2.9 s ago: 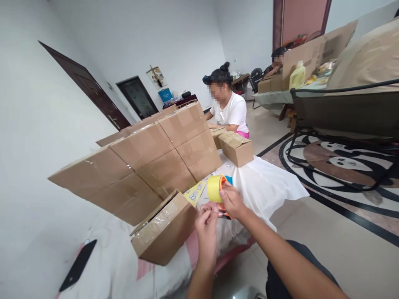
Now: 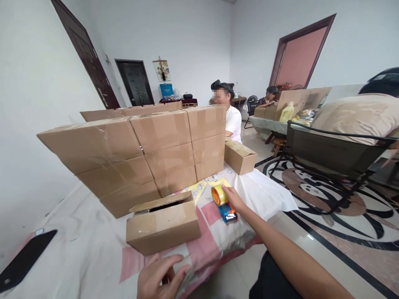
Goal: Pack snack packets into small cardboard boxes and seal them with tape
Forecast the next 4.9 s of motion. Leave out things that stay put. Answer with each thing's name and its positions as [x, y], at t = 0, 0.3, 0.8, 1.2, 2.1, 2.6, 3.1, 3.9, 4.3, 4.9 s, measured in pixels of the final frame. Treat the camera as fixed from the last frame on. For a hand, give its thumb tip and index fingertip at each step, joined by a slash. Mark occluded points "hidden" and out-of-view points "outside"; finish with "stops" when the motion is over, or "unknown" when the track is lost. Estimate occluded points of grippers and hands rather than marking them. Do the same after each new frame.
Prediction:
small cardboard box: [163, 223] [163, 223] [163, 223] [163, 223] [176, 216] [174, 215] [173, 216] [174, 214] [176, 213] [178, 214]
strip of clear tape: hidden [167, 256] [161, 256] [171, 239] [133, 217] [136, 213] [147, 219] [149, 218] [161, 210] [166, 208]
left hand: [183, 264]/[180, 262] [166, 261]/[164, 259] [168, 255]/[165, 254] [170, 250]/[169, 251] [154, 235]/[147, 211] [153, 237]/[148, 212] [158, 237]/[151, 211] [161, 230]/[150, 212] [161, 230]/[150, 213] [162, 231]/[154, 215]
right hand: [221, 184]/[224, 194] [218, 196]/[224, 192] [166, 261]/[162, 257] [176, 225]/[171, 224] [136, 220]/[141, 179] [142, 224]/[139, 183] [152, 226]/[152, 193] [155, 214]/[154, 187] [157, 195]/[155, 176] [163, 199]/[164, 181]

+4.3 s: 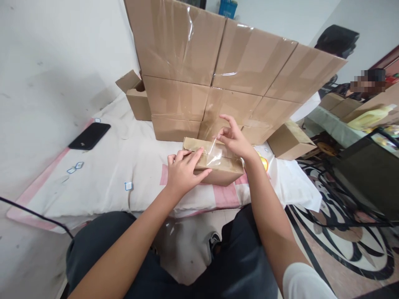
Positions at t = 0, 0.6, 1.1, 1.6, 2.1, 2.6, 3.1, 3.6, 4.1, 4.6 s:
small cardboard box: [213, 161] [213, 163] [218, 165] [228, 159] [229, 159] [231, 162] stops
left hand: [209, 168]/[202, 150] [210, 169]/[204, 153] [210, 173]/[215, 168] [203, 173]/[214, 171] [205, 174]/[215, 172] [208, 175]/[217, 171] [208, 175]/[219, 169] stops
right hand: [216, 137]/[219, 118] [213, 144]/[216, 128] [214, 144]/[220, 149] [272, 153]/[268, 150] [270, 155]/[266, 151] [271, 157]/[267, 151] [254, 152]/[252, 152] [260, 151]/[258, 151] [258, 155]/[256, 155] [257, 153]/[254, 153]

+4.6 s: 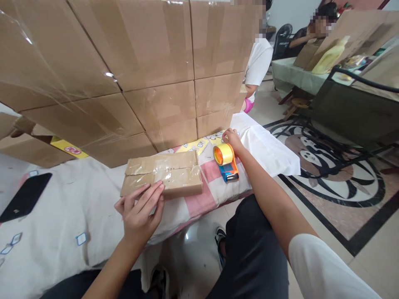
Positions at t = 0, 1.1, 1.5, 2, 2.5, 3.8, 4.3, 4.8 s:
small white label sticker: hidden [203, 181] [201, 180] [195, 188] [188, 193] hidden hidden hidden
left hand: [159, 196]/[164, 185] [152, 193]/[156, 185] [154, 197]/[157, 185] [166, 200]/[155, 182] [189, 201]/[172, 193] [184, 197]/[171, 196] stops
right hand: [224, 139]/[221, 140] [201, 183]/[200, 169] [198, 183]/[199, 170] [193, 188]/[200, 176] [189, 190]/[197, 191] [184, 191]/[191, 181] stops

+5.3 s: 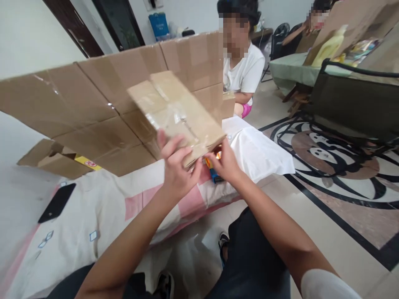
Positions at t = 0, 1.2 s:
small cardboard box: [178, 119] [242, 117]
left hand: [201, 159]/[192, 152] [247, 129]/[246, 118]
right hand: [203, 153]/[208, 139] [255, 137]/[262, 130]

